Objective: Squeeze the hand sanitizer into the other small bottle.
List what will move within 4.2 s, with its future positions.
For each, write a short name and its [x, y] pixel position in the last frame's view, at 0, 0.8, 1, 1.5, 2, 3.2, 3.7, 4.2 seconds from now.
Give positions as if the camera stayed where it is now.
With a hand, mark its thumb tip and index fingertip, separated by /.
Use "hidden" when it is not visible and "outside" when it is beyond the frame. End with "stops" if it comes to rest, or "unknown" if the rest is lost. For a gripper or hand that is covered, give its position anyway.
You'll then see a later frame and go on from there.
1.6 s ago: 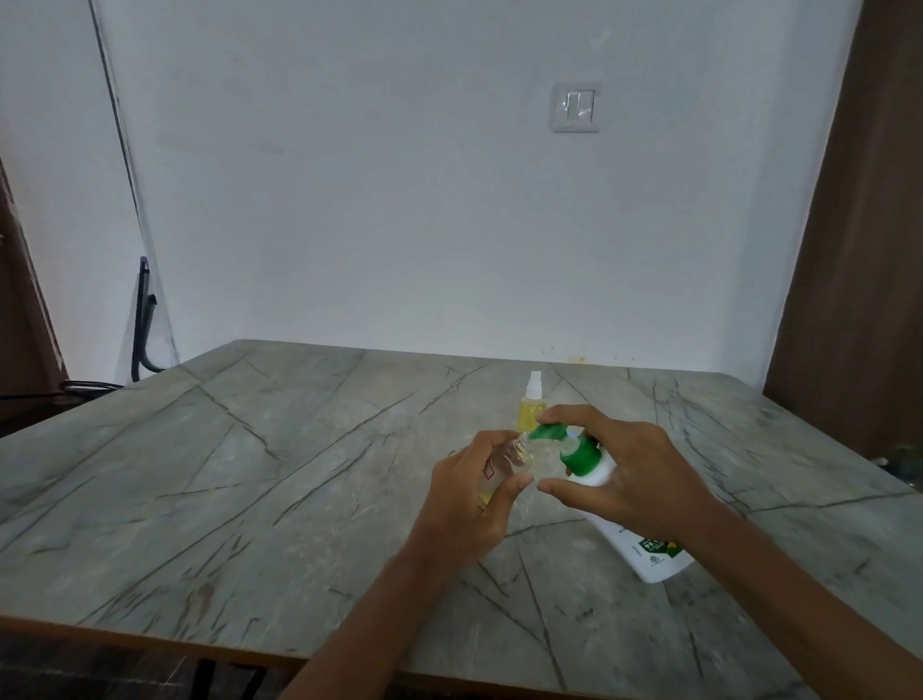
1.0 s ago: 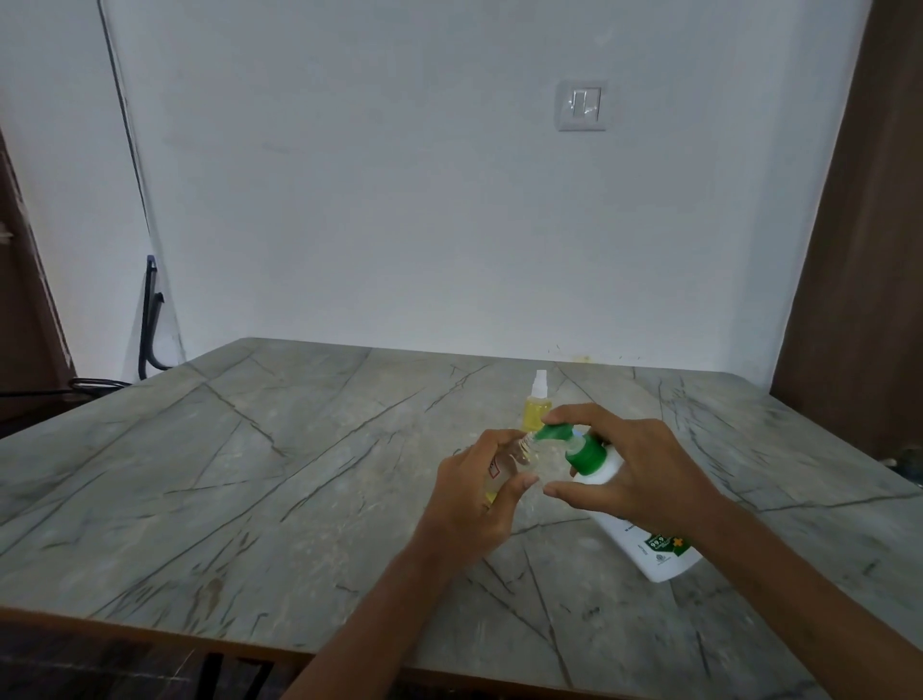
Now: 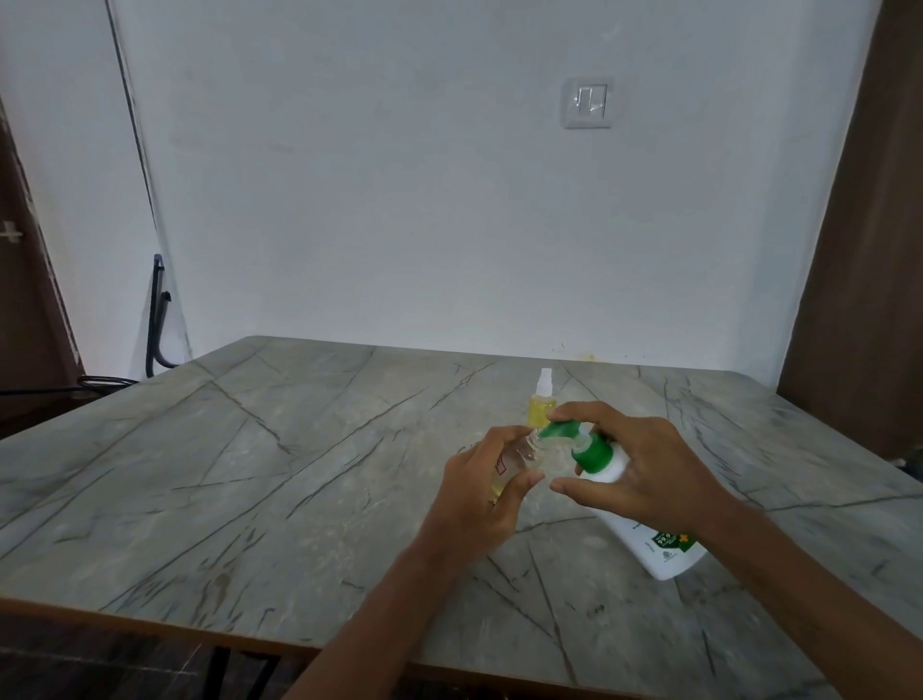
right hand: [550, 486]/[548, 412] [551, 487]/[548, 411] [549, 487]/[548, 415] [553, 482]/[558, 421] [550, 491]/[549, 415] [552, 484]/[559, 429] [548, 494]/[549, 415] [549, 500]/[552, 425]

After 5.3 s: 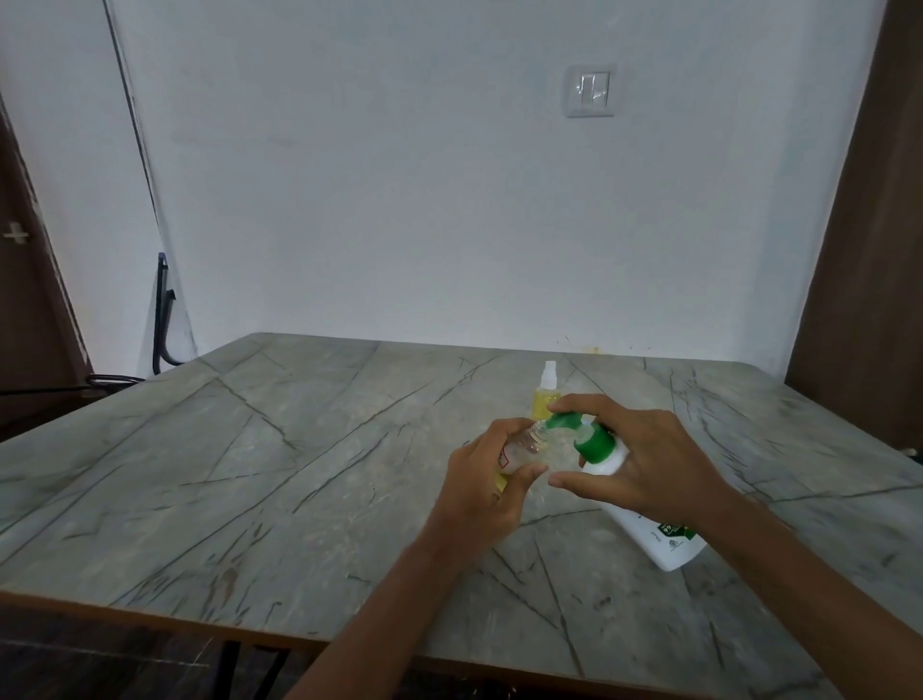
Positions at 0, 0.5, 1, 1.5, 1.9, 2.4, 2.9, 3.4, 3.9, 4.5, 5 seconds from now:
right hand: [551, 480]/[550, 401] [552, 477]/[558, 409] [553, 474]/[556, 400] [550, 477]/[554, 405] [552, 475]/[560, 409] [548, 476]/[553, 402] [550, 477]/[557, 407] [548, 476]/[552, 407] [546, 469]/[548, 401] [545, 460]/[552, 407] [559, 437]/[552, 397]

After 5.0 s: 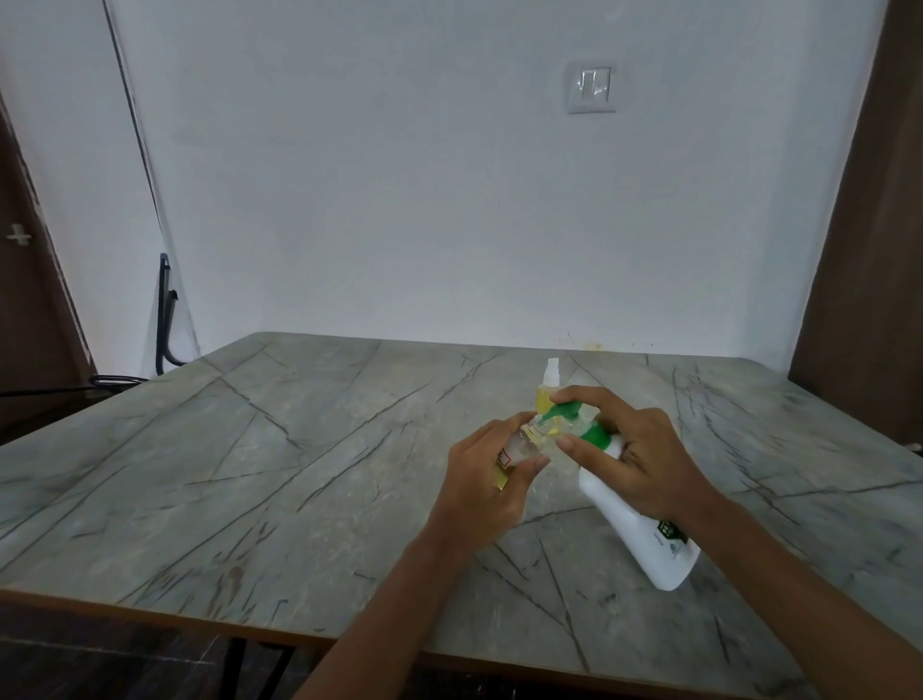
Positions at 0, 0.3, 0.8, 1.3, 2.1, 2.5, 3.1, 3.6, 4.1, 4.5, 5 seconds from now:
right hand: [562, 434]/[554, 394] [554, 433]/[558, 405] [562, 429]/[553, 391] [558, 425]/[560, 406] [563, 425]/[557, 405] [565, 425]/[553, 401] [566, 422]/[554, 397] [560, 419]/[552, 398] [561, 417]/[549, 395] [561, 414]/[552, 399] [568, 412]/[549, 389]

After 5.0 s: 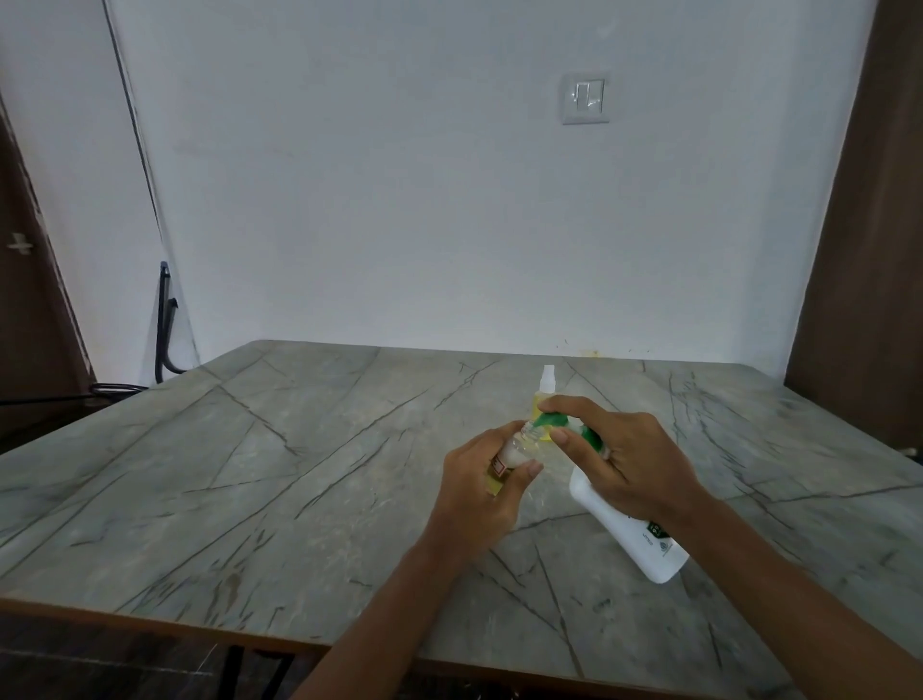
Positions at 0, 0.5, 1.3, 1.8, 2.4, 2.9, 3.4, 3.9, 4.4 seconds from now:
right hand: [561, 419]/[543, 396] [553, 419]/[549, 407] [562, 416]/[545, 399] [569, 416]/[545, 397] [563, 410]/[553, 416] [568, 414]/[542, 395] [565, 414]/[549, 409] [564, 415]/[545, 401] [571, 415]/[545, 397]

